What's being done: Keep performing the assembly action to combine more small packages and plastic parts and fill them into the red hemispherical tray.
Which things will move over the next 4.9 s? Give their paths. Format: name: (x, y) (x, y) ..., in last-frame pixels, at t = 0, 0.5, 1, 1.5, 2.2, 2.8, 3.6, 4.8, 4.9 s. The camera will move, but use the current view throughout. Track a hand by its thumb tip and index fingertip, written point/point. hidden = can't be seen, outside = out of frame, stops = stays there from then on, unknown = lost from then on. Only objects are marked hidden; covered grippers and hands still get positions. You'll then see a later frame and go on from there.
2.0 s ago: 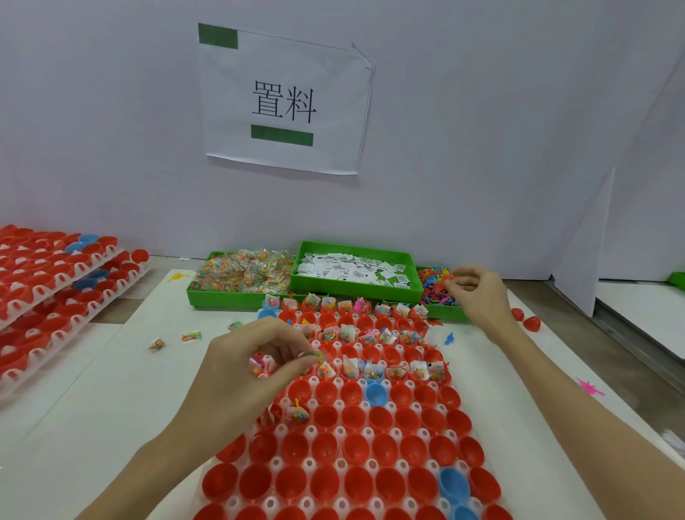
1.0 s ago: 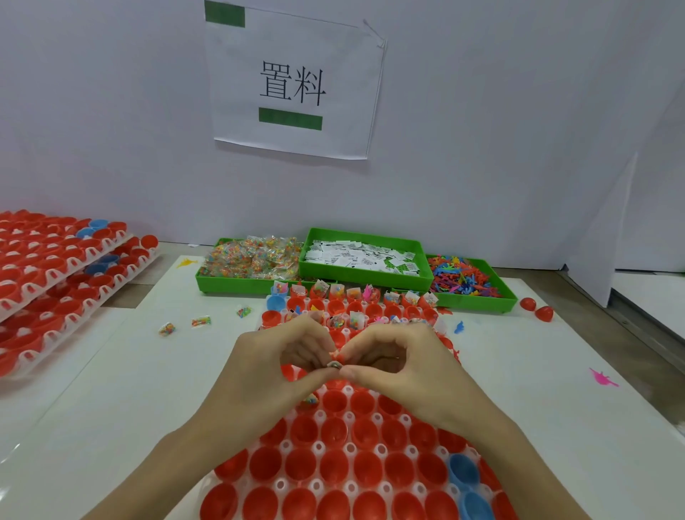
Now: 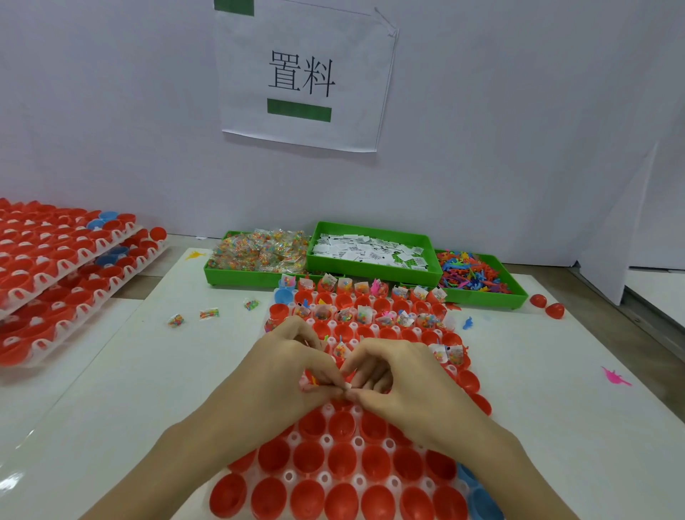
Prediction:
small clear candy packet: hidden hidden hidden hidden hidden (252, 253) (266, 306) (285, 283) (291, 295)
left hand: (344, 398)/(352, 389) (356, 398)/(357, 392) (308, 321)/(309, 327) (244, 252)/(246, 243) (247, 261)/(252, 260) (253, 263)/(250, 255) (274, 304)/(269, 309) (263, 294)/(287, 275) (284, 303)/(302, 273)
right hand: (351, 392)/(346, 376) (350, 379)/(348, 383) (385, 325)/(375, 342) (392, 319)/(382, 338) (392, 319)/(383, 336) (394, 318)/(384, 333) (403, 313)/(391, 327) (411, 299)/(399, 302) (407, 284)/(396, 279)

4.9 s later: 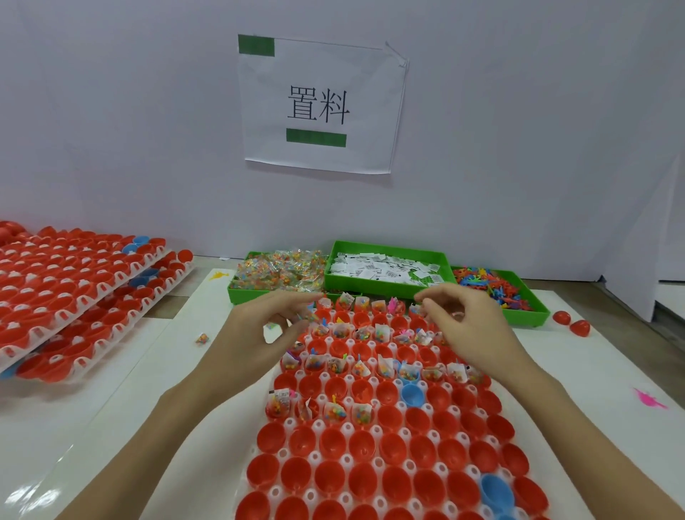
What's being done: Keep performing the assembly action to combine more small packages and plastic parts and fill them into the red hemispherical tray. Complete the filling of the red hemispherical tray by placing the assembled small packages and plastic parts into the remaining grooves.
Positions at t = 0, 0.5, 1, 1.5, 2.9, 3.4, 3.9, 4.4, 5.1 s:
small clear candy packet: (310, 314) (324, 326) (346, 340) (375, 373) (365, 361) (380, 372) (383, 388) (387, 413) (389, 417)
small white paper sachet: hidden (407, 277) (394, 313) (383, 378) hidden hidden hidden hidden hidden
small colored plastic toy: hidden hidden hidden hidden (482, 274) (384, 356) hidden hidden hidden
left hand: (303, 322)/(321, 293) (317, 334)/(331, 315) (339, 339)/(346, 329) (369, 370)/(372, 349) (356, 363)/(353, 355) (370, 374)/(374, 366) (379, 392)/(381, 381) (367, 394)/(381, 397) (343, 407)/(390, 412)
right hand: (423, 302)/(412, 298) (408, 277)/(408, 279) (395, 304)/(394, 299) (379, 361)/(373, 360) (479, 276)/(481, 280) (387, 356)/(387, 359) (389, 394)/(386, 377) (393, 411)/(391, 400) (395, 413)/(388, 398)

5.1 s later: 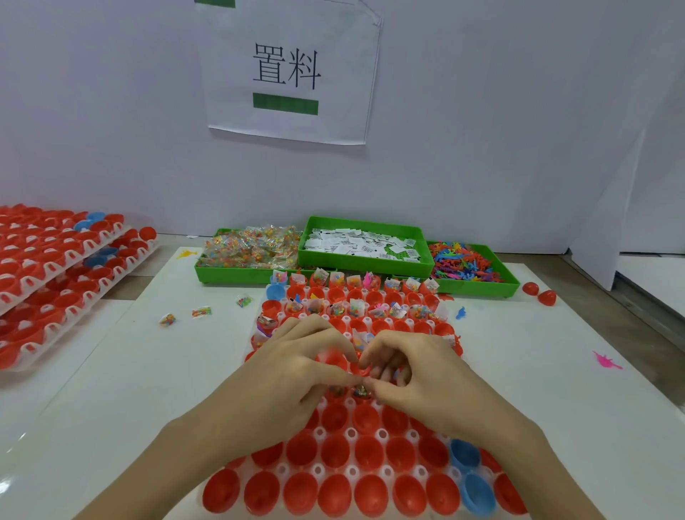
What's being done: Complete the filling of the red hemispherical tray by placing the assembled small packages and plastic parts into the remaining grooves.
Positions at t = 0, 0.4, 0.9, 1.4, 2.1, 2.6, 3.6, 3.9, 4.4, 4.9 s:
small clear candy packet: hidden hidden hidden hidden hidden (266, 260) (256, 283) (236, 243) (277, 271) (314, 308)
small white paper sachet: hidden hidden hidden hidden hidden hidden hidden (390, 249) (392, 251) (412, 250)
left hand: (316, 381)/(363, 384) (313, 381)/(364, 385) (310, 365)/(357, 372) (231, 284)/(236, 266) (247, 256)/(250, 261) (261, 260)/(256, 259) (248, 281)/(249, 272) (234, 245)/(229, 246) (278, 275)/(278, 267) (310, 319)/(317, 295)
right hand: (369, 384)/(361, 370) (367, 391)/(364, 381) (356, 390)/(360, 396) (380, 337)/(381, 363) (404, 299)/(403, 328) (410, 296)/(406, 326) (406, 246)/(395, 244) (397, 250)/(391, 250) (392, 253)/(394, 254) (416, 244)/(412, 240)

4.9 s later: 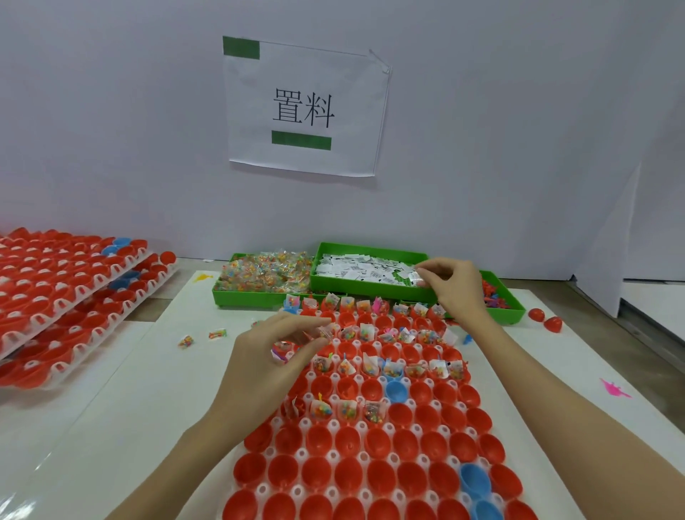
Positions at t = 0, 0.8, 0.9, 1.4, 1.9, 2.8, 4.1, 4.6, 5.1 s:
small clear candy packet: (327, 332) (346, 363) (357, 373) (350, 365) (343, 364) (351, 362) (408, 399) (401, 413) (398, 417)
small white paper sachet: (418, 277) (381, 344) (370, 358) (354, 362) hidden hidden hidden hidden hidden
small purple plastic toy: hidden hidden hidden hidden hidden (418, 298) (415, 381) (402, 405) (395, 410)
left hand: (323, 343)/(330, 321) (339, 366)/(345, 323) (347, 374)/(352, 343) (346, 365)/(352, 348) (336, 355)/(344, 356) (344, 362)/(351, 357) (409, 452)/(404, 436) unknown
right hand: (422, 271)/(418, 267) (386, 335)/(380, 330) (373, 345)/(365, 338) (364, 349)/(356, 350) (464, 289)/(454, 286) (419, 301)/(415, 298) (410, 391)/(410, 384) (405, 414)/(399, 404) (397, 414)/(398, 406)

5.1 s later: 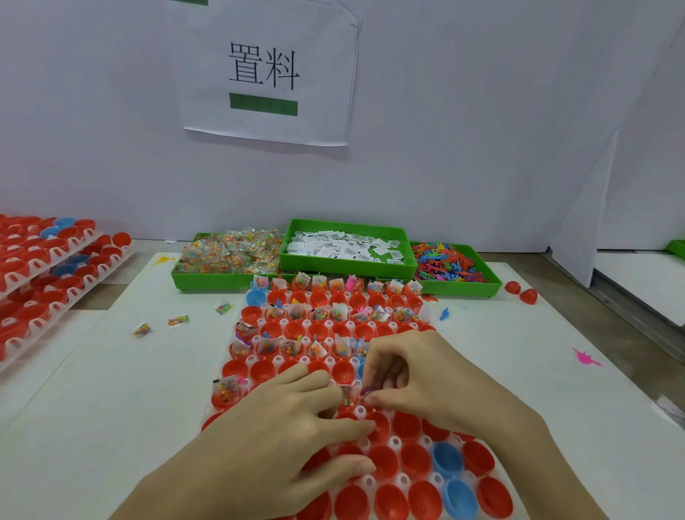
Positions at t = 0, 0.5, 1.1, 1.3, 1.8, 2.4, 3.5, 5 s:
small clear candy packet: hidden hidden hidden hidden hidden (270, 274) (308, 347) (339, 360)
left hand: (378, 463)/(378, 434) (374, 467)/(383, 431) (230, 271)/(248, 267) (220, 262)/(228, 249) (222, 275)/(227, 274) (261, 271)/(272, 265) (293, 336)/(311, 345) (334, 364)/(335, 336)
right hand: (369, 397)/(370, 388) (368, 395)/(364, 387) (382, 325)/(377, 345) (390, 312)/(384, 331) (396, 310)/(391, 326) (405, 306)/(398, 324) (392, 260)/(405, 258) (336, 347)/(336, 351)

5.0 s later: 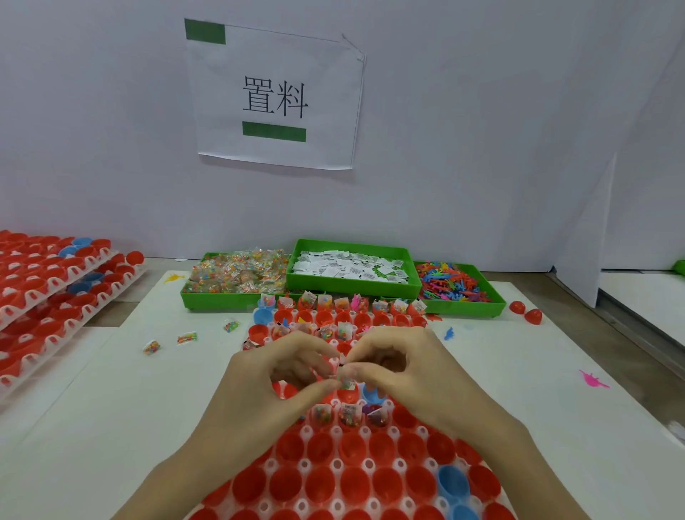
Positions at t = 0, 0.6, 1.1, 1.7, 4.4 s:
small clear candy packet: (344, 380) (342, 376) (341, 383) (338, 377) (407, 415)
small green plastic toy: hidden hidden hidden (427, 276) (404, 412)
left hand: (339, 383)/(340, 356) (338, 387)/(328, 376) (338, 388)/(328, 379) (333, 381)/(332, 358) (318, 327)/(334, 332)
right hand: (341, 367)/(341, 371) (420, 286)/(409, 289) (428, 296)/(430, 291) (432, 273)/(429, 271) (400, 364)/(414, 367)

